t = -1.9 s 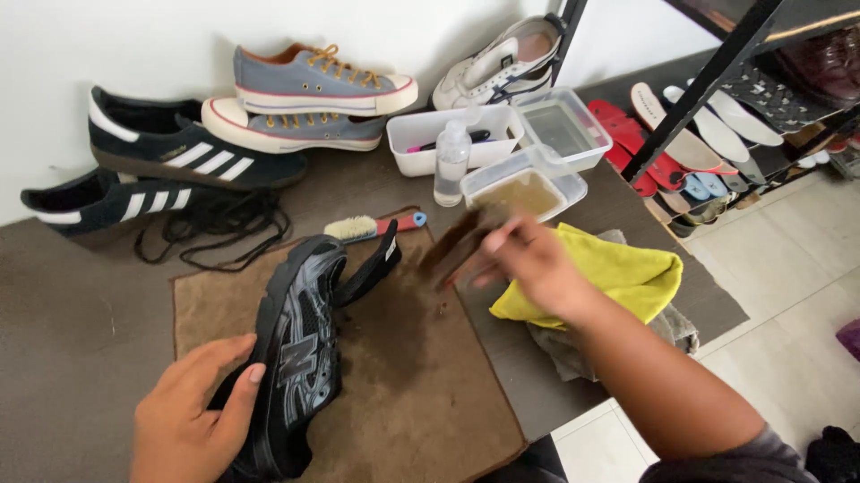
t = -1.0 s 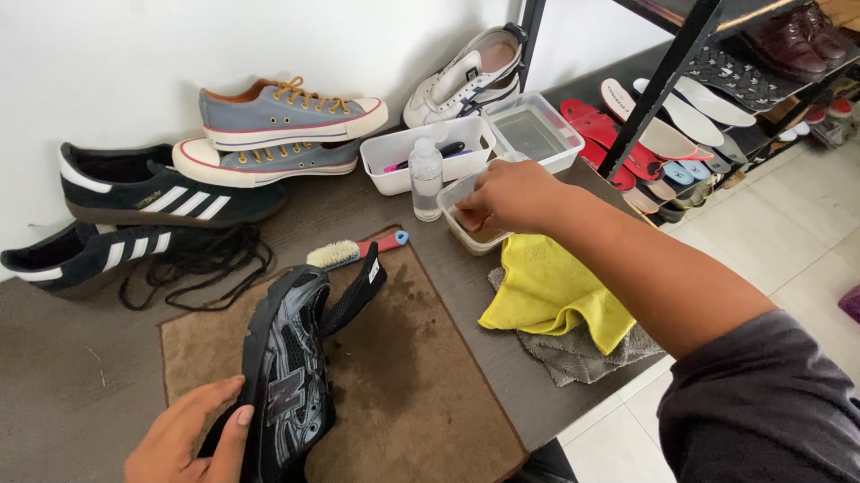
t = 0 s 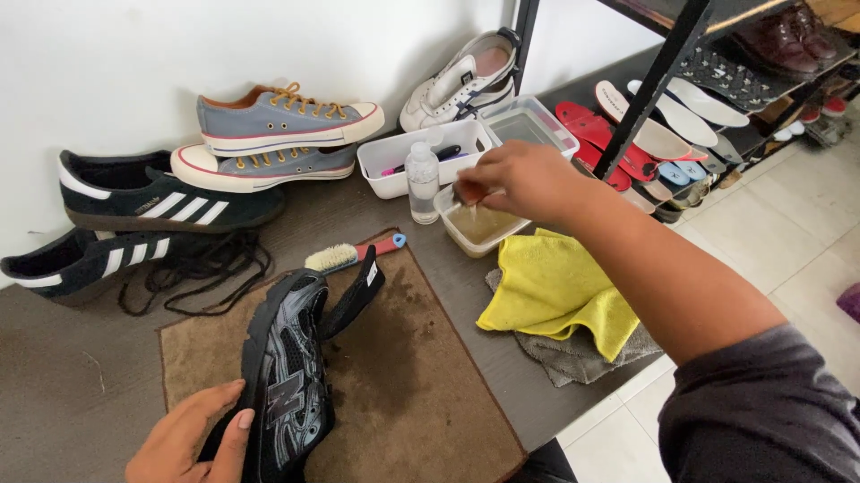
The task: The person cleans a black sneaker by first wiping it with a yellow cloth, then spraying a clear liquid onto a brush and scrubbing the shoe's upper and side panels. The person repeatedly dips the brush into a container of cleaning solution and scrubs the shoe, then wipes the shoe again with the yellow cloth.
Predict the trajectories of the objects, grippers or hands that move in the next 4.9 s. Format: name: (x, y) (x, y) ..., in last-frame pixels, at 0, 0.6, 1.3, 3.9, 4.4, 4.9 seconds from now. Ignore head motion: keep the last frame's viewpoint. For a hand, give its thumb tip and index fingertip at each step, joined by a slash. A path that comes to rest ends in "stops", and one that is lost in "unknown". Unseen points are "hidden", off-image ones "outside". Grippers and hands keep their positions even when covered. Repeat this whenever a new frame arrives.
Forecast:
black and grey New Balance sneaker: (286, 377) (286, 380) (285, 376) hidden (373, 245) (308, 342)
wooden brush with dark brown bristles: (472, 189) (511, 156) (527, 156) (550, 176) (560, 168) (555, 169)
right hand: (483, 204)/(462, 176) (506, 169)/(517, 129) (515, 165)/(548, 137) (534, 189)/(575, 161) (535, 179)/(575, 152) (540, 182)/(572, 159)

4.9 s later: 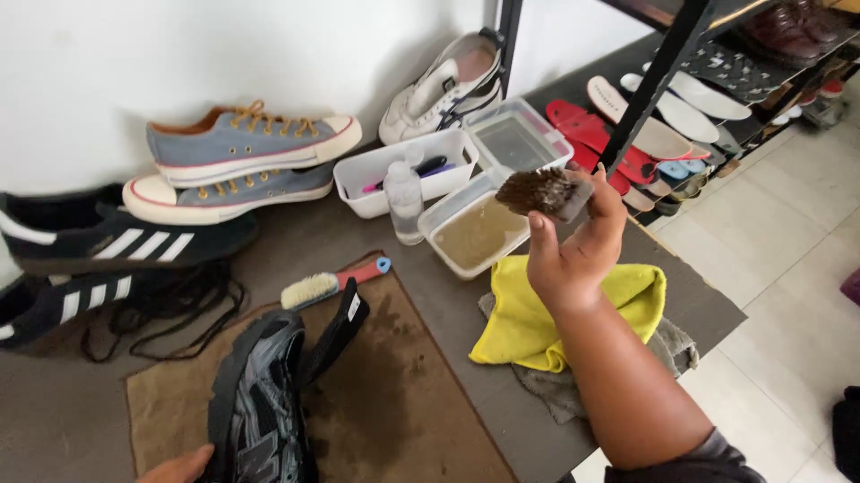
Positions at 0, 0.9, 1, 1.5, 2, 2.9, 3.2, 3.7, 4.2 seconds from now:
black and grey New Balance sneaker: (269, 411) (268, 415) (269, 416) (268, 416) (268, 420) (264, 415) (263, 416) (266, 420) (260, 432)
wooden brush with dark brown bristles: (544, 195) (562, 191) (544, 199) (544, 199) (523, 197) (531, 200) (543, 196) (556, 200) (533, 191)
right hand: (528, 210)/(563, 183) (552, 210)/(595, 181) (532, 224)/(570, 191) (530, 214)/(559, 189) (525, 215)/(555, 188) (526, 223)/(564, 191) (544, 221)/(595, 191) (540, 215)/(582, 192) (529, 207)/(561, 189)

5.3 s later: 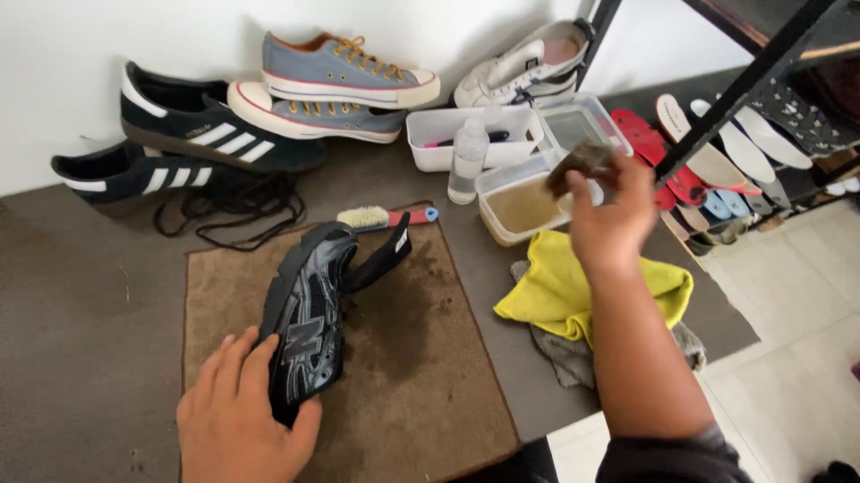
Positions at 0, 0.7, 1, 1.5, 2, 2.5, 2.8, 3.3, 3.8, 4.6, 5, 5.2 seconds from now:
black and grey New Balance sneaker: (306, 325) (292, 322) (283, 334) (284, 327) (294, 324) (306, 320) (303, 321) (308, 322) (312, 317) (316, 316) stops
wooden brush with dark brown bristles: (580, 168) (509, 255) (327, 387) (327, 355) (342, 340) (341, 352) (343, 341) (353, 316) (345, 338) (335, 339) (338, 336) (340, 334)
left hand: (310, 400)/(274, 343) (293, 367)/(265, 344) (292, 384)/(264, 352) (295, 383)/(269, 353) (302, 382)/(274, 352) (304, 376)/(278, 351) (303, 373)/(278, 354) (313, 375)/(285, 350) (317, 370)/(289, 352) (321, 371)/(294, 346) stops
right hand: (590, 175)/(583, 169) (524, 290)/(550, 250) (336, 428)/(306, 425) (307, 380)/(323, 362) (338, 370)/(354, 351) (343, 376)/(344, 359) (349, 374)/(364, 362) (349, 352)/(355, 340) (352, 389)/(345, 352) (323, 390)/(333, 388) (335, 377)/(342, 371) (345, 375)/(346, 363)

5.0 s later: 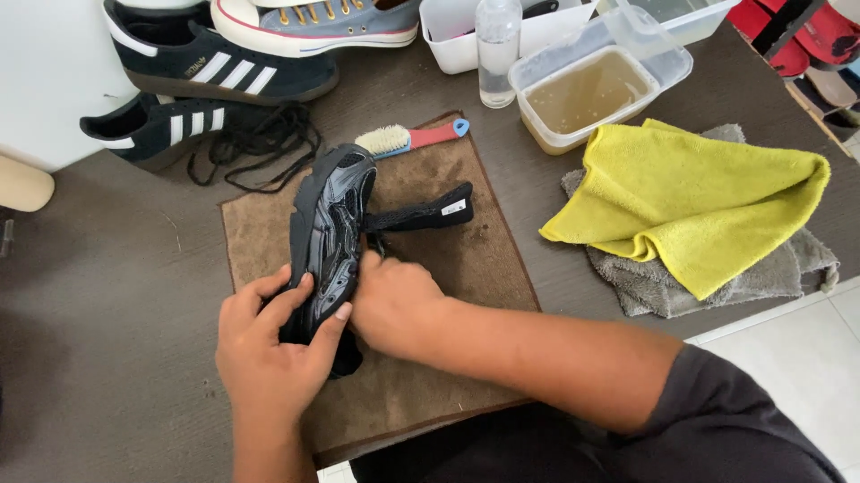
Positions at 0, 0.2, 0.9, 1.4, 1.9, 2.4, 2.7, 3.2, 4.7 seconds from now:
wooden brush with dark brown bristles: (367, 270) (368, 268) (371, 262) (378, 243) (376, 243) (375, 244) (376, 242) stops
right hand: (369, 310)/(378, 304) (378, 309)/(381, 296) (376, 305)/(366, 251) (382, 276)/(369, 238) (384, 280)/(362, 265) (388, 281)/(366, 256) (390, 277)/(374, 253) (387, 278)/(367, 261) (386, 274)/(367, 253)

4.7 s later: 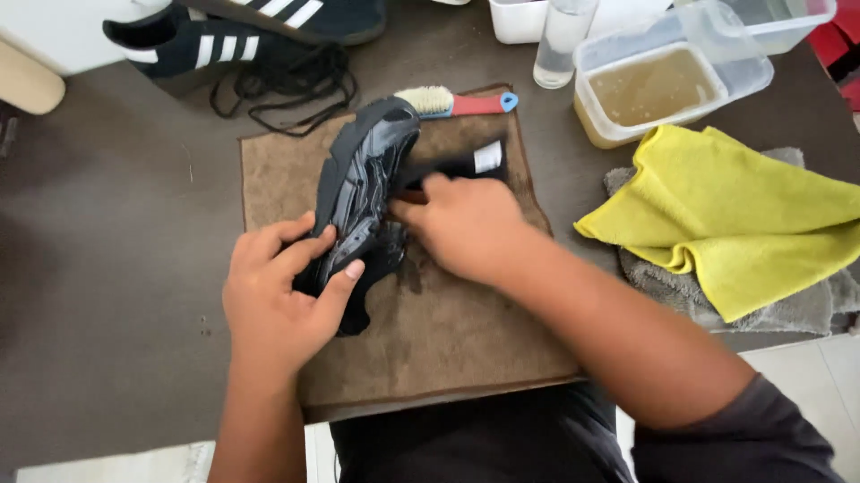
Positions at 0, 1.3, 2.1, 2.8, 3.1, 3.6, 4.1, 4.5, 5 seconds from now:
wooden brush with dark brown bristles: (408, 200) (408, 199) (397, 219) (389, 243) (400, 235) (400, 233) (405, 215) (399, 240) (405, 211)
right hand: (411, 240)/(394, 216) (405, 236)/(387, 215) (396, 253)/(387, 225) (405, 257)/(383, 228) (412, 258)/(387, 231) (403, 259)/(392, 234) (401, 252)/(395, 228) (408, 268)/(386, 238) (409, 250)/(398, 216)

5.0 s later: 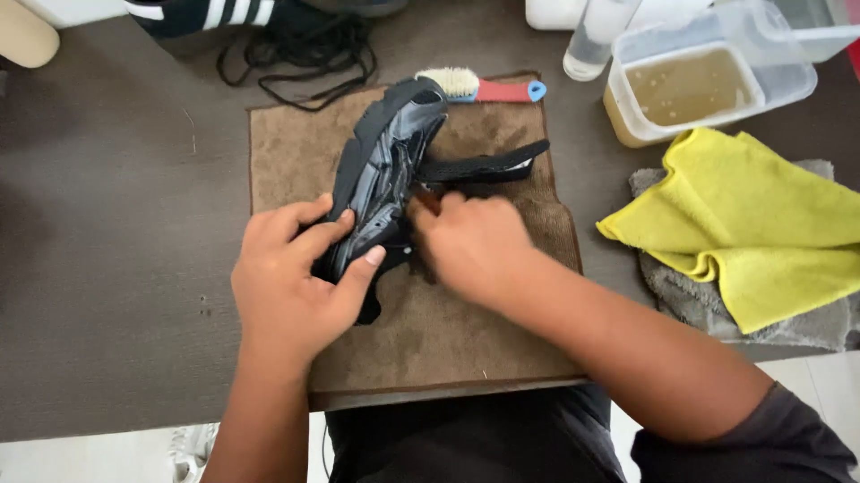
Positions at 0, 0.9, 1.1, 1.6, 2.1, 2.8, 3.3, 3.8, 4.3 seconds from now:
black and grey New Balance sneaker: (376, 190) (377, 194) (378, 193) (379, 190) (378, 192) (382, 188) (377, 190) (365, 185) (349, 179)
wooden brush with dark brown bristles: (426, 201) (433, 196) (413, 237) (426, 209) (417, 212) (431, 189) (404, 236) (539, 204) (525, 183)
left hand: (378, 250)/(351, 224) (382, 255)/(352, 226) (383, 254)/(352, 224) (379, 248)/(351, 222) (368, 244)/(351, 222) (371, 246)/(353, 223) (372, 247)/(351, 223) (361, 237)/(338, 213) (355, 228)/(326, 206)
right hand: (427, 242)/(417, 206) (425, 235)/(419, 207) (421, 254)/(407, 222) (418, 246)/(413, 216) (405, 248)/(413, 209) (440, 239)/(420, 195) (404, 256)/(412, 220) (535, 185)/(550, 186) (502, 128)/(549, 149)

